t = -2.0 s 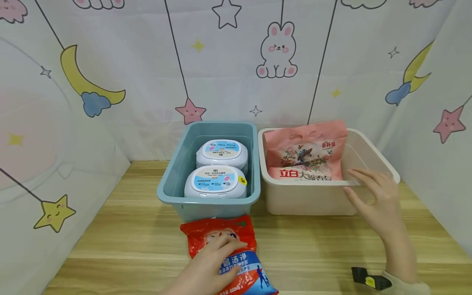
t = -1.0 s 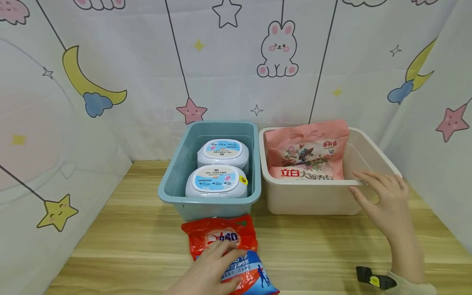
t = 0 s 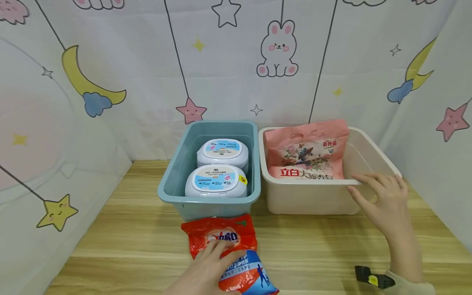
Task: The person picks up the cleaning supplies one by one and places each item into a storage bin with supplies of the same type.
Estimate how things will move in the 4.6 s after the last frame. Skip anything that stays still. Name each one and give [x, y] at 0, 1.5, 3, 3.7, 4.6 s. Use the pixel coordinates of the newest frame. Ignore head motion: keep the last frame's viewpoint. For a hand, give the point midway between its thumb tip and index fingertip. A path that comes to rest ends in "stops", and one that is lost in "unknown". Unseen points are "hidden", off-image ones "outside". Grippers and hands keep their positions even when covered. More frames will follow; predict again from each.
red and blue OMO detergent bag: [229, 257] [229, 257] [236, 266] [239, 267] [246, 264]
left hand: [244, 273] [243, 273] [245, 273] [249, 275] [256, 273]

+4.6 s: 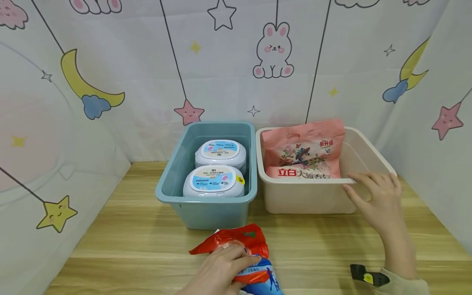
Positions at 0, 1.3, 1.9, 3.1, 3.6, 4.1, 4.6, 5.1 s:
red and blue OMO detergent bag: [243, 263] [250, 262] [257, 260] [268, 254] [276, 249] [283, 241] [286, 233] [291, 226]
left hand: [253, 271] [263, 273] [269, 269] [283, 261] [291, 256] [296, 248] [300, 240] [304, 232]

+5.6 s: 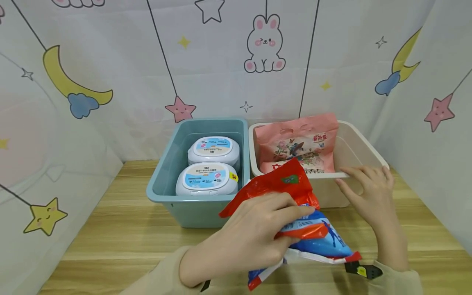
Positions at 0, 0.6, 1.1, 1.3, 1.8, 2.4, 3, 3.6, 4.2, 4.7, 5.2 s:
red and blue OMO detergent bag: [287, 219] [292, 210] [292, 198] [292, 193] [295, 178] [300, 164] [306, 158] [306, 147] [304, 138] [307, 136] [301, 138]
left hand: [302, 225] [304, 218] [305, 206] [305, 201] [308, 185] [314, 172] [321, 164] [318, 152] [316, 138] stops

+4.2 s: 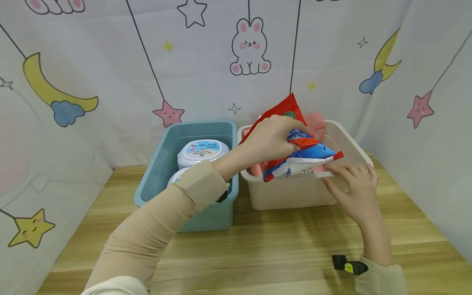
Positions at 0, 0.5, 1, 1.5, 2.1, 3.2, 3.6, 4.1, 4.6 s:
red and blue OMO detergent bag: [289, 139] [292, 137] [288, 138] [287, 147] [283, 151] [281, 158] stops
left hand: [300, 140] [303, 138] [300, 138] [299, 146] [297, 156] [290, 169] [293, 170] [291, 173] [291, 166]

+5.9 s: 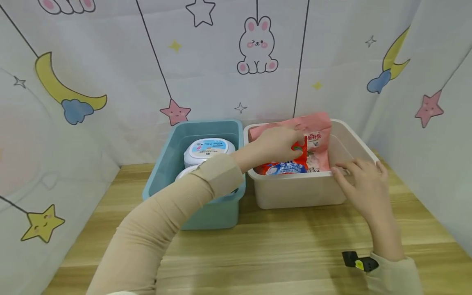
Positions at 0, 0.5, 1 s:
left hand: [297, 151] [297, 161] [295, 168]

